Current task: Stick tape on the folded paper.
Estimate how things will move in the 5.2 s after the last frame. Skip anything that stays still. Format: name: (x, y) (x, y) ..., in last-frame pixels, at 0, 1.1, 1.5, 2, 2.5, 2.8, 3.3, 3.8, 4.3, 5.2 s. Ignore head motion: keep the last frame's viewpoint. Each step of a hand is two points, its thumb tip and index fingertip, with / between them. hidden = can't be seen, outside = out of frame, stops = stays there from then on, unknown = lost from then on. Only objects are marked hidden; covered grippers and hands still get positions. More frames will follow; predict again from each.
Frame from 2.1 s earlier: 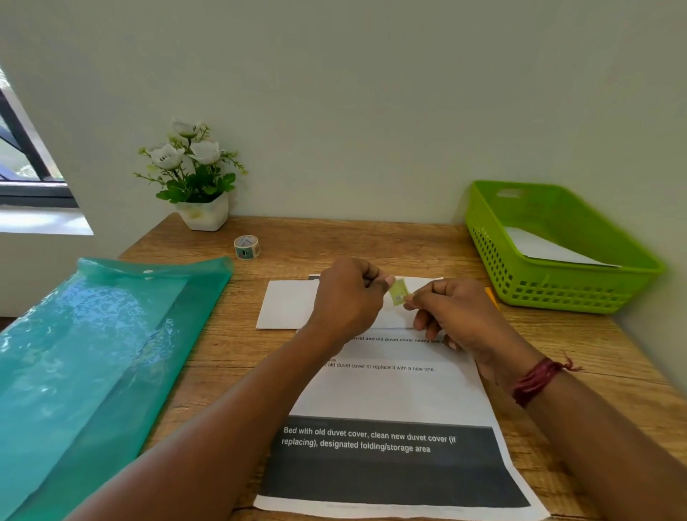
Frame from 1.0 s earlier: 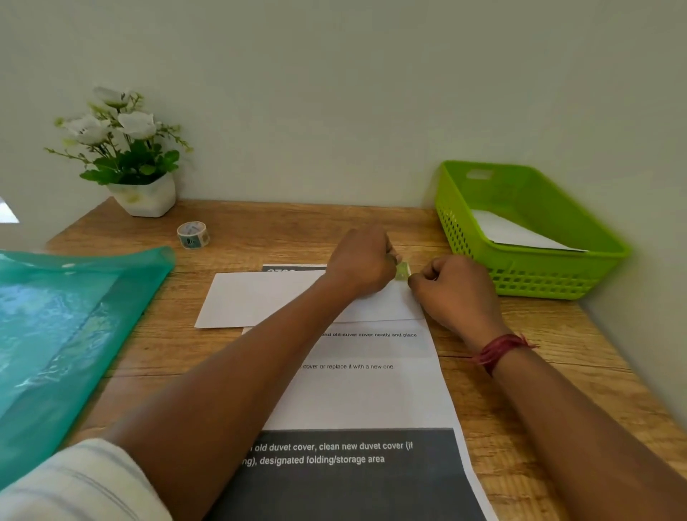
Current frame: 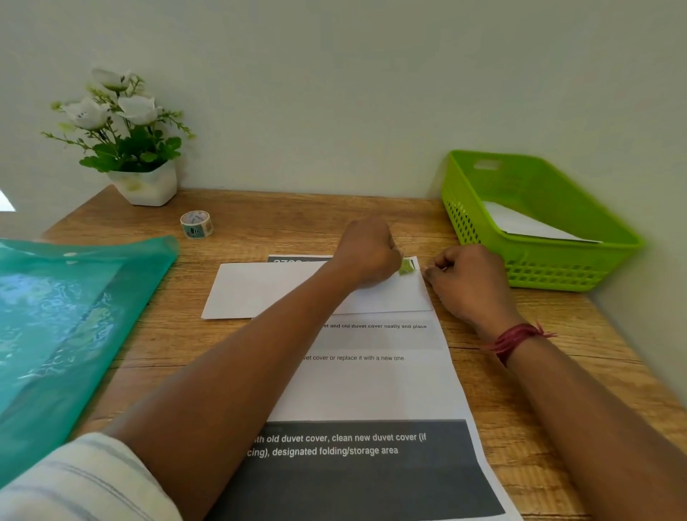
left hand: (392, 249)/(380, 258) (393, 250)/(385, 263) (393, 250)/(385, 262) (391, 254)/(383, 260) (397, 259)/(395, 255) (393, 260)/(400, 256) (394, 263)/(399, 257) (399, 277)/(397, 260) (402, 282)/(396, 261) (405, 281)/(398, 259)
right hand: (427, 266)/(426, 275) (426, 264)/(413, 260) (428, 268)/(407, 261) (428, 266)/(406, 265) (428, 265)/(409, 265) (427, 268)/(407, 263) (421, 270)/(401, 254) (423, 270)/(407, 268) (412, 276)/(397, 276) (413, 268)/(415, 284)

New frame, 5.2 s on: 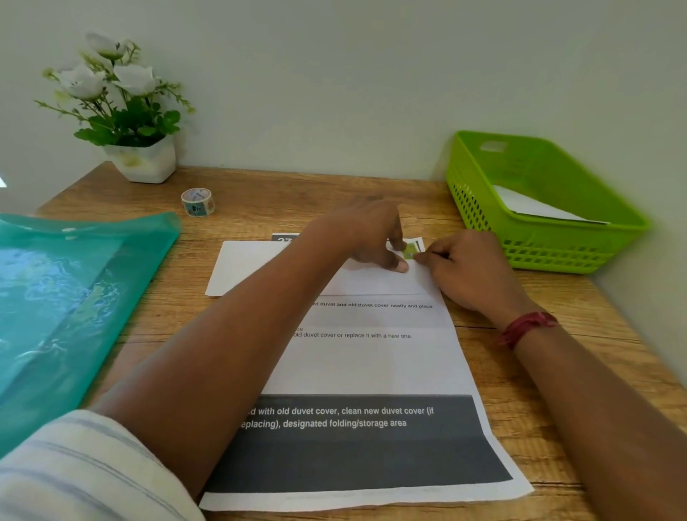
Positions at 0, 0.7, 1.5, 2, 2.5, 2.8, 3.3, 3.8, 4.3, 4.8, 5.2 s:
small green tape piece: (410, 250) (409, 253) (412, 251) (413, 249) (413, 249) (402, 245) (400, 243) (404, 241) (403, 141) (352, 64) outside
white envelope with green tape: (343, 279) (343, 279) (343, 279) (343, 279) (320, 267) (315, 275) (324, 280) (317, 266) (362, 208) (354, 170) (447, 79)
left hand: (410, 262)/(403, 240) (406, 264)/(401, 246) (415, 272)/(404, 232) (357, 224)/(347, 202) (271, 235)/(247, 221) (267, 240)/(243, 230) (277, 236)/(257, 247) (272, 233)/(263, 242) (304, 202)/(299, 215) (329, 203)/(320, 201) (434, 190)/(424, 154)
right hand: (419, 249)/(420, 265) (422, 245)/(403, 236) (418, 258)/(406, 232) (440, 233)/(433, 198) (336, 300)/(336, 228) (330, 298)/(327, 242) (336, 302)/(324, 250) (337, 308)/(319, 257) (373, 234)/(375, 271) (367, 242)/(374, 219) (492, 168)/(486, 152)

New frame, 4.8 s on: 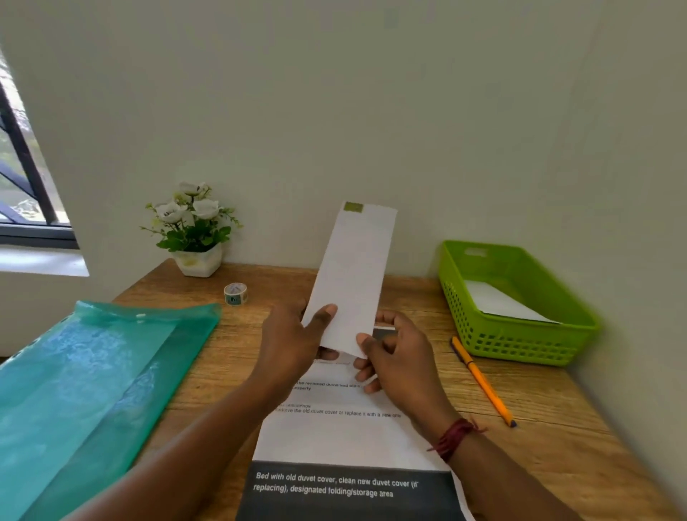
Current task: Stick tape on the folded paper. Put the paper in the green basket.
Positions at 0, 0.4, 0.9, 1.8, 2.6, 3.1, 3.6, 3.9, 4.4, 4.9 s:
small green tape piece: (353, 207) (384, 148) (456, 193) hidden hidden hidden hidden hidden hidden hidden
white envelope with green tape: (352, 279) (412, 224) (495, 244) (509, 300) (495, 305) stops
printed paper sheet: (349, 422) (349, 422) (349, 422) (349, 422) (349, 422) (349, 422) (349, 422) (368, 425) (362, 423) (350, 415)
left hand: (333, 303)/(327, 300) (409, 297)/(402, 270) (504, 285)/(480, 263) (500, 305)/(485, 301) (470, 304)/(458, 270) (378, 327)/(372, 286) (338, 333)/(323, 295) (336, 369)/(316, 302) (328, 370)/(303, 297) (326, 368)/(310, 288)
right hand: (360, 333)/(367, 315) (451, 281)/(448, 269) (554, 278)/(549, 268) (557, 295)/(545, 291) (510, 278)/(510, 278) (386, 325)/(391, 290) (373, 351)/(380, 312) (363, 354)/(376, 317) (362, 356)/(375, 323) (363, 358)/(383, 308)

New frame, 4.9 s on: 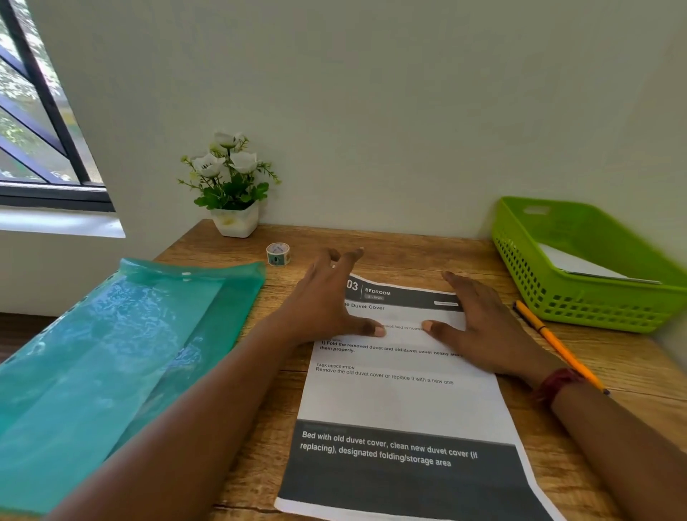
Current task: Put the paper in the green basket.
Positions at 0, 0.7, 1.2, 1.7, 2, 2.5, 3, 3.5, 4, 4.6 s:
printed paper sheet: (399, 378) (397, 375) (391, 361) (396, 364) (398, 370) (399, 374) (399, 373) (396, 366) (394, 368) (393, 359)
left hand: (385, 330)/(363, 246) (349, 303)/(361, 253) (340, 285)/(343, 279) (331, 300)/(349, 292) (361, 325)/(355, 305) (395, 342)/(388, 299) (395, 337)/(382, 294) (377, 330)/(354, 294) (372, 333)/(347, 298) (361, 307)/(361, 271)
right hand: (424, 320)/(443, 268) (427, 324)/(452, 253) (453, 299)/(454, 265) (451, 313)/(440, 299) (441, 332)/(428, 309) (408, 346)/(405, 300) (402, 341)/(399, 300) (419, 334)/(419, 304) (418, 337)/(419, 299) (417, 335)/(429, 271)

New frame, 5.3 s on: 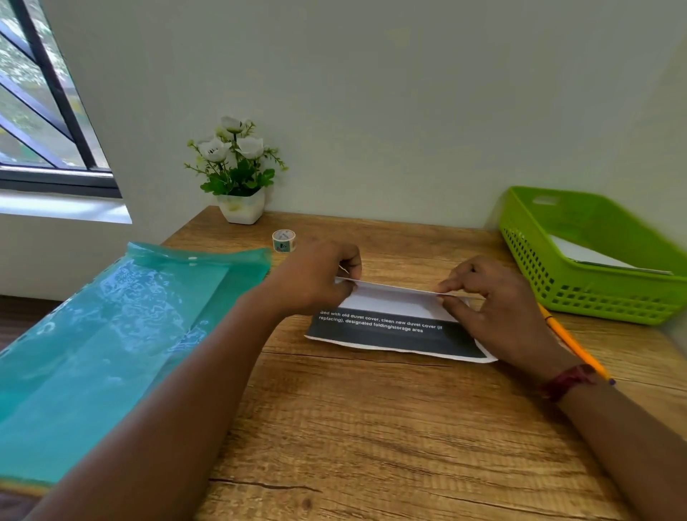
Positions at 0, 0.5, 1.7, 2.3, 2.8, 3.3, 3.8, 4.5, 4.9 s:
printed paper sheet: (397, 317) (397, 315) (398, 313) (400, 317) (400, 318) (405, 306) (405, 296) (400, 302) (398, 305)
left hand: (354, 284)/(358, 276) (370, 311)/(376, 279) (402, 323)/(390, 282) (377, 316)/(363, 273) (375, 328)/(369, 261) (373, 309)/(373, 252) (357, 275)/(365, 258) (382, 323)/(366, 286) (392, 318)/(388, 282)
right hand: (442, 296)/(435, 287) (424, 320)/(422, 287) (406, 322)/(406, 286) (436, 323)/(426, 289) (432, 328)/(433, 284) (431, 324)/(447, 247) (458, 297)/(457, 284) (434, 320)/(430, 288) (398, 330)/(401, 285)

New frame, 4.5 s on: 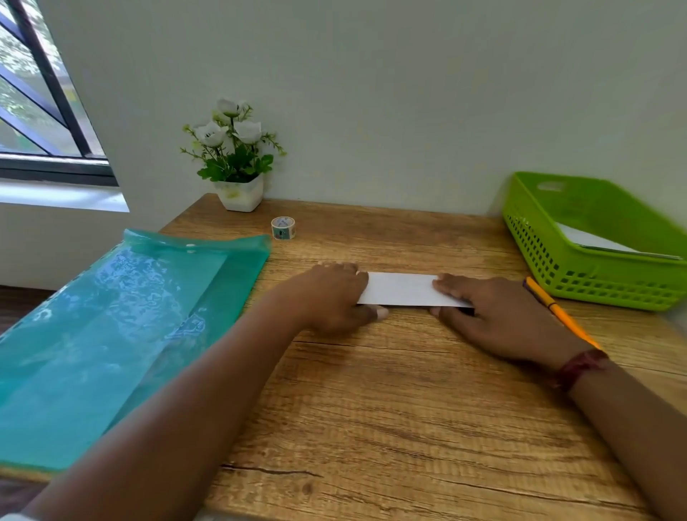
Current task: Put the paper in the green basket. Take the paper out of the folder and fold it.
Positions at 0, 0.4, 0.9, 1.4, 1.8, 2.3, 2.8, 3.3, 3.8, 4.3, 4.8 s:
plain white envelope: (131, 336) (131, 336) (131, 336) (131, 336) (131, 336) (131, 336) (131, 336) (131, 336) (131, 336) (130, 341) (139, 314)
teal plastic folder: (134, 331) (134, 331) (134, 331) (134, 331) (134, 331) (134, 331) (134, 331) (144, 340) (154, 332) (149, 334) (149, 336)
left hand: (383, 310)/(367, 273) (393, 305)/(389, 269) (398, 304)/(391, 268) (383, 297)/(358, 261) (361, 272)/(328, 237) (197, 267)/(172, 227) (142, 268)/(108, 237) (116, 267)/(101, 261) (90, 257)/(79, 254) (83, 253)/(73, 258) (84, 260)/(75, 257)
right hand: (436, 307)/(432, 275) (399, 317)/(402, 273) (398, 317)/(400, 273) (420, 303)/(436, 271) (424, 300)/(439, 264) (336, 326)/(343, 266) (152, 306)/(169, 266) (173, 241)/(189, 253) (200, 240)/(212, 244) (199, 259)/(204, 256) (206, 229)/(204, 223)

